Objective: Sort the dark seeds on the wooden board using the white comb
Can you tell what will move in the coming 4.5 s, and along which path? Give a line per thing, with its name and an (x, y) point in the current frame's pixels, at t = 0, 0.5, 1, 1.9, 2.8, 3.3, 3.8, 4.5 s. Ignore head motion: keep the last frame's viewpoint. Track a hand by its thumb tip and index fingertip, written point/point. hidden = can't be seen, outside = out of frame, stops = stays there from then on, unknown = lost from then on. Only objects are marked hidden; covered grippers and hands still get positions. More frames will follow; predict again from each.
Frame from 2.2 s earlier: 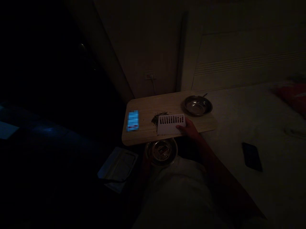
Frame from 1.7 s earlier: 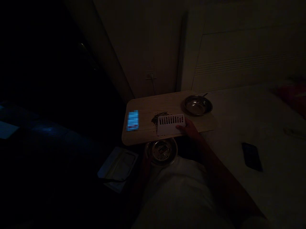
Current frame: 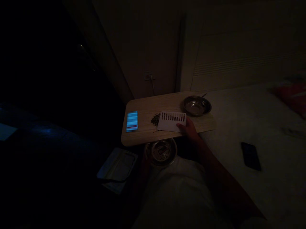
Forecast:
white slotted comb: (172, 122) (171, 122) (171, 123) (170, 126) (171, 119) (166, 122) (166, 123) (165, 127)
right hand: (177, 124)/(179, 119) (177, 125)/(178, 120) (176, 126)/(177, 121) (175, 127)/(176, 123) (179, 124)/(178, 119) (175, 125)/(173, 122) (174, 127)/(172, 122) (174, 129)/(172, 124)

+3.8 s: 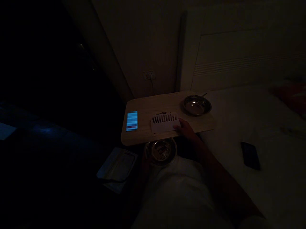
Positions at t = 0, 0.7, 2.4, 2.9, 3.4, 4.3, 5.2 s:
white slotted comb: (165, 123) (165, 127) (178, 117) (185, 116) (185, 119) (181, 124) (182, 123)
right hand: (174, 126)/(172, 122) (174, 129)/(172, 124) (184, 124)/(186, 119) (190, 124)/(191, 121) (189, 127)/(192, 123) (185, 128)/(187, 125) (187, 127)/(189, 124)

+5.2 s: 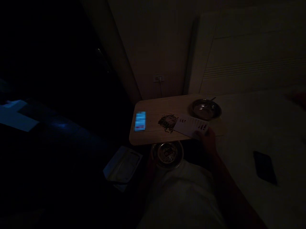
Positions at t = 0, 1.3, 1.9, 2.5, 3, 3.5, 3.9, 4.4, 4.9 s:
white slotted comb: (191, 127) (190, 127) (187, 128) (184, 129) (183, 130) (182, 131) (180, 133) (189, 130) (186, 131)
right hand: (196, 131)/(198, 127) (194, 131)/(196, 127) (193, 132)/(195, 128) (189, 134)/(191, 130) (188, 135)/(189, 131) (188, 135)/(189, 131) (188, 136)/(188, 132) (195, 134)/(196, 130) (193, 134)/(194, 130)

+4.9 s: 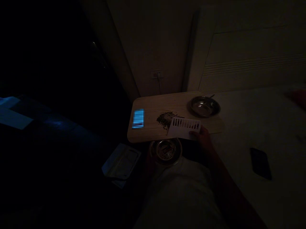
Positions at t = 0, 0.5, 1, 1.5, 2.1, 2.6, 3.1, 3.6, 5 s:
white slotted comb: (185, 128) (183, 129) (184, 125) (181, 126) (176, 127) (180, 128) (195, 120) (197, 120) (190, 125)
right hand: (191, 132)/(192, 128) (190, 132)/(190, 128) (188, 130)/(191, 126) (187, 131)/(188, 127) (182, 132)/(182, 127) (186, 132)/(187, 128) (198, 126)/(202, 123) (199, 127)/(203, 123) (194, 129)/(197, 125)

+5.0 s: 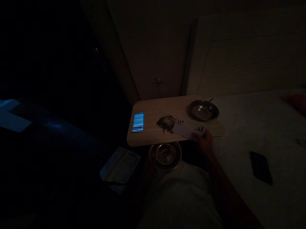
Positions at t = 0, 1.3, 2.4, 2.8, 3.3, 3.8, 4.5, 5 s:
white slotted comb: (189, 128) (191, 129) (189, 131) (188, 131) (185, 131) (184, 131) (182, 133) (187, 130)
right hand: (193, 133)/(196, 129) (196, 133)/(199, 131) (195, 135)/(197, 132) (192, 136)/(195, 133) (190, 137)/(193, 133) (189, 136)/(192, 132) (188, 137)/(190, 133) (192, 135)/(195, 131)

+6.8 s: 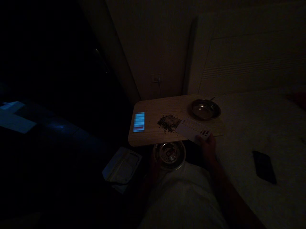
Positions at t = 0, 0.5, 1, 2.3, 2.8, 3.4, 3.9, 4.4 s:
right hand: (197, 135)/(201, 132) (198, 135)/(201, 132) (196, 136)/(198, 132) (194, 132)/(197, 127) (194, 132)/(197, 128) (194, 133)/(197, 129) (194, 135)/(197, 131) (194, 136)/(196, 132)

